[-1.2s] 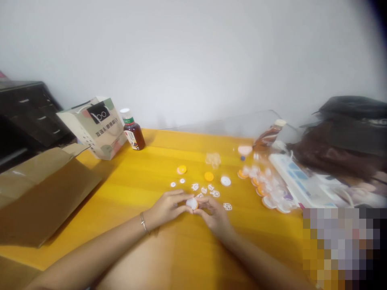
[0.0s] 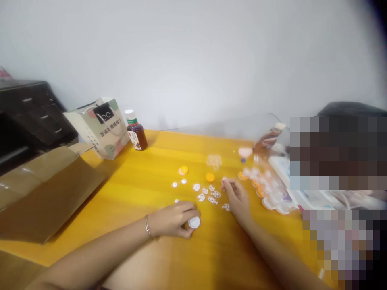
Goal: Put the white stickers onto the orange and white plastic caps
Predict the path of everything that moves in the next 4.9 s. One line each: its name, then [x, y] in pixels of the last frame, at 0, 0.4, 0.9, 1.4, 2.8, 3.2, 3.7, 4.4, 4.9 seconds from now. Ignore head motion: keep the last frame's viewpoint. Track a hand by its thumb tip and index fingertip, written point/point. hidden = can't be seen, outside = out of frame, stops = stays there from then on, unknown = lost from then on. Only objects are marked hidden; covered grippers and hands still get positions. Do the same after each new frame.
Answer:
white perforated disc: hidden hidden hidden hidden [202, 192] [203, 196] [198, 205] stops
white perforated disc: hidden hidden hidden hidden [187, 192] [192, 195] [194, 202] stops
left hand: [190, 226]/[200, 218] [190, 225]/[200, 217] [191, 226]/[200, 216] [192, 230]/[201, 221] [188, 195]/[191, 192] [192, 198]/[193, 193] [195, 204]/[198, 200] stops
right hand: [225, 181]/[223, 185] [224, 185]/[222, 189] [210, 195]/[214, 198] [205, 198]/[207, 197] [203, 198]/[203, 198] [201, 202]/[207, 205] [197, 210]/[202, 212] [194, 212]/[201, 213] [197, 205]/[200, 212]

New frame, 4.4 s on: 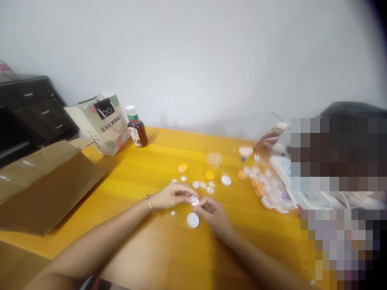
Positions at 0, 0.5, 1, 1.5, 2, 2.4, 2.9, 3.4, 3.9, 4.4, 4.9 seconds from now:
white perforated disc: [195, 202] [195, 201] [195, 201] [198, 196] [201, 190] [201, 190] [199, 191] [198, 192] [194, 199] stops
white perforated disc: hidden hidden hidden hidden hidden [191, 189] [189, 187] [190, 191] [192, 197] hidden hidden
left hand: [192, 201]/[198, 198] [193, 201]/[198, 198] [194, 201]/[198, 198] [192, 196]/[198, 195] [193, 198]/[193, 199] [193, 190]/[193, 183] [191, 189]/[191, 182] [192, 197]/[192, 188] [193, 203]/[196, 196] stops
right hand: [193, 208]/[200, 210] [196, 202]/[199, 208] [196, 201]/[198, 209] [200, 198]/[201, 197] [201, 197]/[204, 191] [202, 197]/[204, 195] [200, 197]/[202, 195] [200, 198]/[201, 196] [195, 206]/[197, 203] stops

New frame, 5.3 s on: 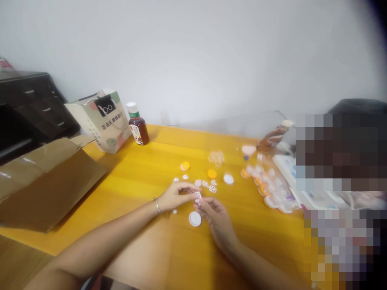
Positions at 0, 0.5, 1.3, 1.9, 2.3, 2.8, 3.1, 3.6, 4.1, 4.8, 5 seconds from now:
white and orange round cap: [195, 218] [195, 219] [198, 207] [196, 202] [198, 197] [199, 197] [200, 197] [202, 197] [201, 197] [203, 195] [203, 194]
white perforated disc: [198, 197] [192, 185] [198, 204] [196, 199] [197, 194] hidden hidden hidden hidden hidden hidden
cluster of clear plastic cups: [216, 157] [216, 157] [216, 157] [216, 157] [216, 157] [216, 157] [218, 154] [212, 159] [209, 160] [203, 163] [203, 163]
left hand: [198, 197]/[201, 191] [192, 185]/[193, 180] [199, 206]/[199, 208] [196, 199]/[198, 198] [198, 192]/[197, 190] [198, 171]/[201, 163] [219, 161]/[225, 150] [212, 167]/[216, 161] unknown
right hand: [201, 200]/[201, 202] [195, 222]/[195, 203] [194, 211]/[198, 197] [196, 205]/[196, 200] [197, 203]/[197, 194] [198, 202]/[198, 192] [198, 202]/[199, 192] [199, 203]/[199, 193] [199, 202]/[200, 192] [201, 199]/[200, 191] [200, 199]/[199, 191]

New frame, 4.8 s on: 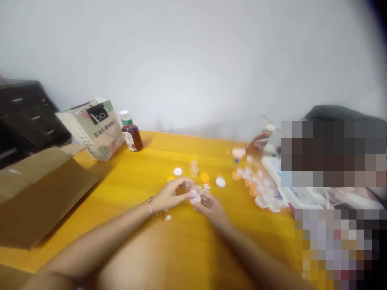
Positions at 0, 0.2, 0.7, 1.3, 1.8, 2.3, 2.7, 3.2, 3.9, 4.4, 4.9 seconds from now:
white and orange round cap: [195, 198] [196, 198] [195, 200] [194, 202] [193, 204] [192, 205] [192, 206] [192, 206] [191, 207] [196, 208] [195, 206]
clear plastic cup: [193, 189] [194, 191] [193, 195] [192, 197] [191, 197] [192, 198] [191, 198] [192, 199] [190, 197] [193, 200] [192, 203]
left hand: [193, 194]/[195, 184] [194, 196]/[196, 186] [193, 198]/[196, 188] [193, 197]/[197, 190] [194, 200]/[192, 196] [191, 197]/[196, 190] [191, 198]/[197, 190] [193, 198]/[199, 194] [191, 199]/[195, 193] [191, 196]/[199, 193] [193, 198]/[192, 197]
right hand: [194, 203]/[193, 195] [193, 203]/[193, 195] [193, 204]/[191, 197] [193, 204]/[191, 203] [190, 207]/[191, 202] [192, 206]/[190, 205] [192, 207]/[189, 206] [193, 206]/[191, 208] [192, 206]/[190, 208] [197, 202]/[196, 210] [191, 207]/[189, 205]

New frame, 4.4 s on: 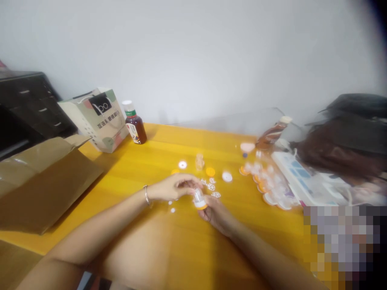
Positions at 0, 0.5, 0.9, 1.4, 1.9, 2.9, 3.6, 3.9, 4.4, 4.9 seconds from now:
white and orange round cap: [201, 203] [200, 200] [202, 197] [205, 196] [201, 196] [201, 201] [198, 200] [199, 201] [201, 197] [201, 199]
clear plastic cup: [198, 195] [198, 197] [198, 192] [199, 192] [201, 188] [199, 193] [198, 193] [196, 196] [195, 192] [196, 191]
left hand: [196, 191]/[204, 188] [199, 193]/[197, 191] [195, 193]/[206, 186] [197, 197]/[205, 185] [196, 181]/[205, 177] [200, 191]/[203, 183] [196, 191]/[206, 184] [196, 193]/[202, 191] [196, 198]/[207, 187] [194, 193]/[203, 189]
right hand: [202, 196]/[201, 205] [196, 202]/[194, 199] [198, 200]/[196, 193] [198, 200]/[203, 191] [205, 193]/[195, 190] [204, 197]/[197, 198] [200, 199]/[195, 199] stops

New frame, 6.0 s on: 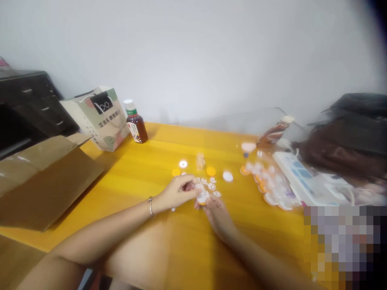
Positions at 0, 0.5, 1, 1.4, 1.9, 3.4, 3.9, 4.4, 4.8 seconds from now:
white and orange round cap: [204, 197] [207, 198] [204, 197] [205, 193] [199, 191] hidden hidden hidden hidden
left hand: [201, 190]/[199, 193] [203, 192]/[202, 190] [200, 190]/[198, 190] [204, 196]/[205, 187] [203, 197]/[198, 189] unknown
right hand: [207, 197]/[200, 204] [214, 189]/[207, 211] unknown

